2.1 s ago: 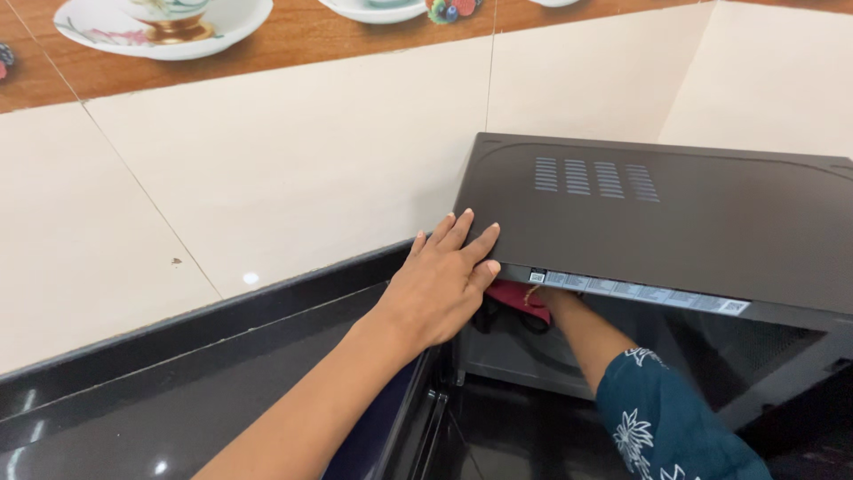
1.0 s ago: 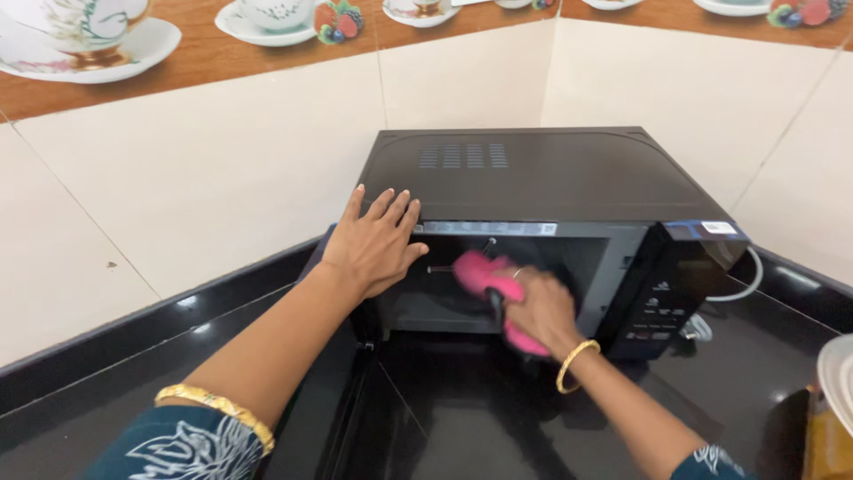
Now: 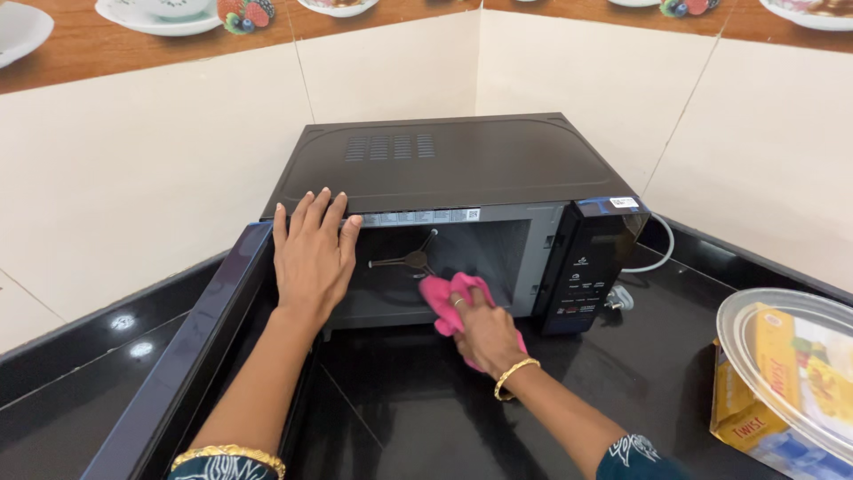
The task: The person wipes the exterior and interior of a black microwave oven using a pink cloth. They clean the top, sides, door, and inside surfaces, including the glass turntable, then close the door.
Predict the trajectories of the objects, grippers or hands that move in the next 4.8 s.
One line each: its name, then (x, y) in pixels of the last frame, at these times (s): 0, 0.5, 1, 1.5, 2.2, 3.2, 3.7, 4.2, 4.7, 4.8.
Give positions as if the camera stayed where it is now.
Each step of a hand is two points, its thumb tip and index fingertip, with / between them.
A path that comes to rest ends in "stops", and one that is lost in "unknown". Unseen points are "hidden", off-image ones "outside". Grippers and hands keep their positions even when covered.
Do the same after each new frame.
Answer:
pink cloth with grey backing: (456, 304) (455, 242) (472, 260) (475, 276) (397, 317) (494, 307) (546, 221) (520, 303) (519, 344) (514, 320)
left hand: (354, 219)/(339, 196) (360, 221)/(345, 186) (358, 214)/(350, 187) (360, 213)/(349, 190) (353, 220)/(349, 194) (348, 216)/(341, 193) (408, 229)/(399, 200) (406, 230)/(397, 200) stops
right hand: (459, 335)/(452, 295) (463, 265)/(452, 228) (463, 262)/(464, 245) (456, 298)/(466, 276) (373, 347)/(354, 312) (490, 348)/(465, 324) (522, 256)/(550, 200) (513, 336)/(522, 286) (525, 360)/(507, 326) (527, 345)/(503, 309)

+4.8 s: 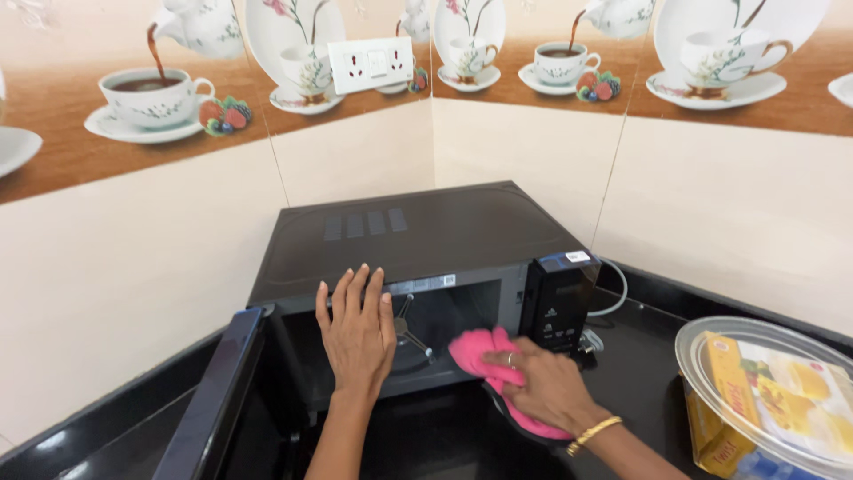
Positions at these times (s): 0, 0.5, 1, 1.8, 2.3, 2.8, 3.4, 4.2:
pink cloth with grey backing: (496, 368) (375, 246) (501, 221) (339, 242) (401, 214) (511, 208) (502, 209) (539, 209)
left hand: (385, 295)/(376, 272) (317, 262)/(290, 248) (321, 264)/(295, 255) (306, 223)/(273, 243) (327, 226)/(305, 241) (345, 230)/(314, 238) (445, 219)/(417, 226) (527, 220)/(495, 216)
right hand: (510, 390)/(484, 359) (378, 270)/(347, 243) (495, 232)/(487, 219) (326, 257)/(320, 243) (379, 220)/(367, 204) (491, 209)/(478, 193) (510, 220)/(494, 197) (536, 195)/(538, 186)

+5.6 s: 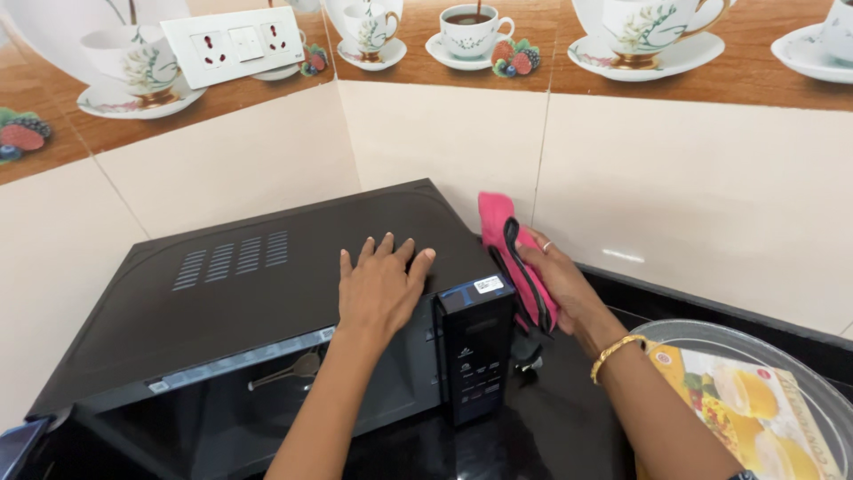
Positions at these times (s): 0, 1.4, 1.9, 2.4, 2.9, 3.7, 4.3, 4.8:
pink cloth with grey backing: (516, 267) (484, 271) (467, 302) (483, 392) (456, 342) (491, 432) (508, 327) (502, 398)
left hand: (429, 254)/(407, 242) (412, 278)/(402, 257) (404, 286)/(403, 258) (407, 296)/(405, 266) (395, 307)/(400, 275) (396, 313)/(404, 278) (437, 324)/(416, 279) (459, 336)/(421, 279)
right hand: (522, 249)/(512, 232) (481, 315)/(489, 251) (468, 354)/(446, 323) (493, 434)/(460, 408) (462, 405)/(439, 355) (477, 476)/(454, 433) (475, 349)/(536, 272) (476, 407)/(509, 357)

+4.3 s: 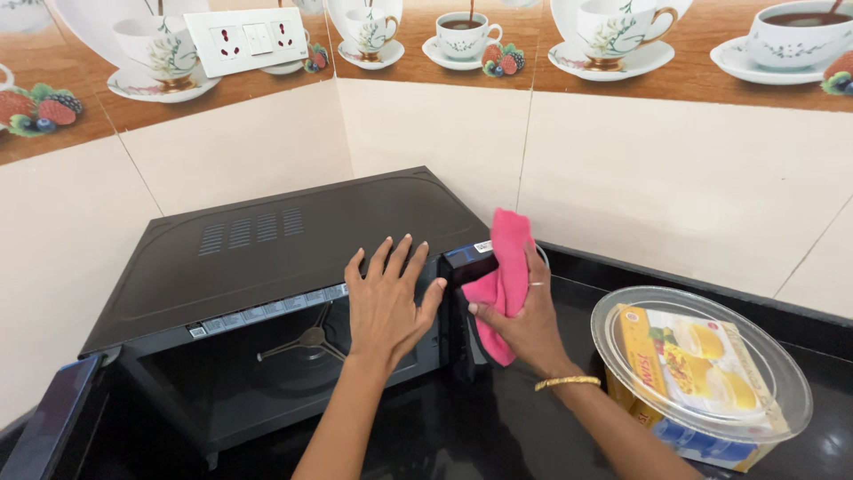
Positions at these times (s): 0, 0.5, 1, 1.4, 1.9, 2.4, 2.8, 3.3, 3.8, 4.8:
pink cloth with grey backing: (501, 287) (493, 360) (488, 367) (472, 380) (542, 325) (500, 222) (464, 214) (474, 213) (482, 211) hidden
left hand: (441, 282)/(421, 245) (459, 292)/(425, 246) (459, 292)/(425, 245) (459, 295)/(425, 247) (459, 269)/(425, 245) (445, 211)/(419, 198) (443, 215)/(422, 199) (442, 213)/(421, 201) (424, 211)/(405, 200) (422, 209)/(407, 198)
right hand: (472, 306)/(524, 238) (470, 368)/(498, 326) (469, 371)/(505, 351) (457, 364)/(483, 369) (537, 304)/(532, 293) (496, 206)/(499, 191) (469, 207)/(450, 212) (466, 276)/(452, 290) (487, 191)/(476, 187) (457, 263)/(452, 265)

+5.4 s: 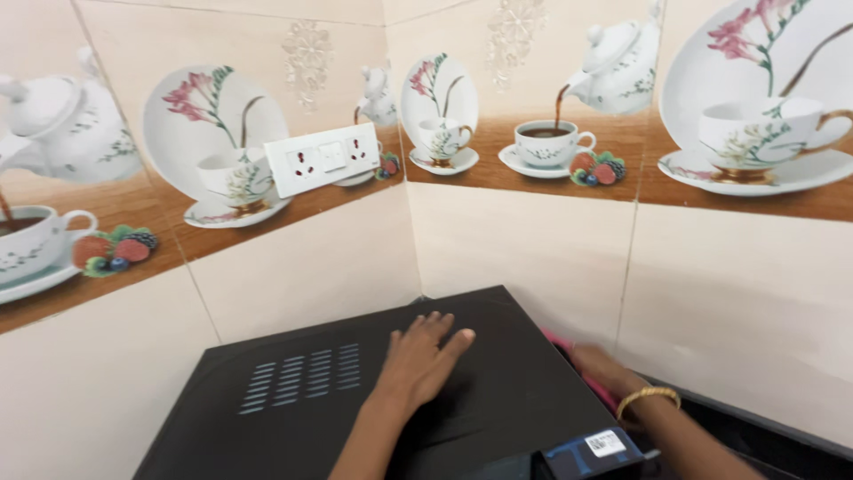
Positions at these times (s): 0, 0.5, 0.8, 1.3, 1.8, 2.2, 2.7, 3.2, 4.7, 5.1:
pink cloth with grey backing: (576, 363) (476, 265) (442, 306) (452, 304) (347, 331) (264, 339) (317, 339) (429, 310) (330, 340) (257, 353)
left hand: (468, 333)/(445, 314) (285, 350)/(241, 348) (261, 351)/(219, 362) (244, 354)/(233, 353) (247, 352)/(239, 357) (237, 340)/(237, 347) (250, 332)/(250, 339) (250, 334)/(251, 342) (213, 324)/(236, 367) (190, 337)/(222, 359)
right hand: (558, 349)/(556, 364) (456, 248)/(478, 225) (433, 307)/(443, 285) (441, 300)/(452, 287) (330, 325)/(347, 309) (228, 344)/(247, 312) (298, 328)/(315, 328) (405, 297)/(435, 307) (312, 321)/(327, 324) (246, 340)/(255, 327)

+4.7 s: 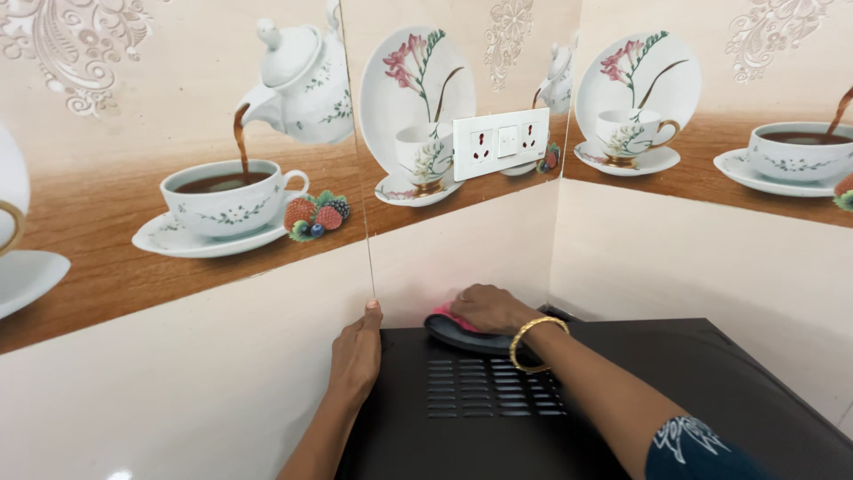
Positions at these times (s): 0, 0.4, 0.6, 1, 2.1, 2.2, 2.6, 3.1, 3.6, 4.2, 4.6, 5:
pink cloth with grey backing: (464, 332) (409, 337) (390, 312) (386, 360) (363, 442) (360, 438) (354, 410) outside (362, 405) (373, 445) outside outside
left hand: (369, 299)/(380, 346) (348, 309)/(364, 334) (330, 314)/(351, 323) (299, 331)/(291, 316) (384, 434)/(357, 372) (376, 416)/(350, 374) (345, 390)/(352, 384) outside/(312, 456) (352, 368)/(363, 356) (365, 415)/(386, 415) (351, 466)/(382, 474) outside/(369, 478)
right hand: (450, 309)/(459, 314) (403, 323)/(405, 308) (402, 299)/(401, 294) (339, 383)/(357, 348) (431, 434)/(441, 377) (429, 441)/(445, 375) (421, 442)/(457, 363) (420, 454)/(451, 380) outside/(420, 410) (404, 472)/(427, 398) (409, 455)/(441, 390) (420, 455)/(462, 390)

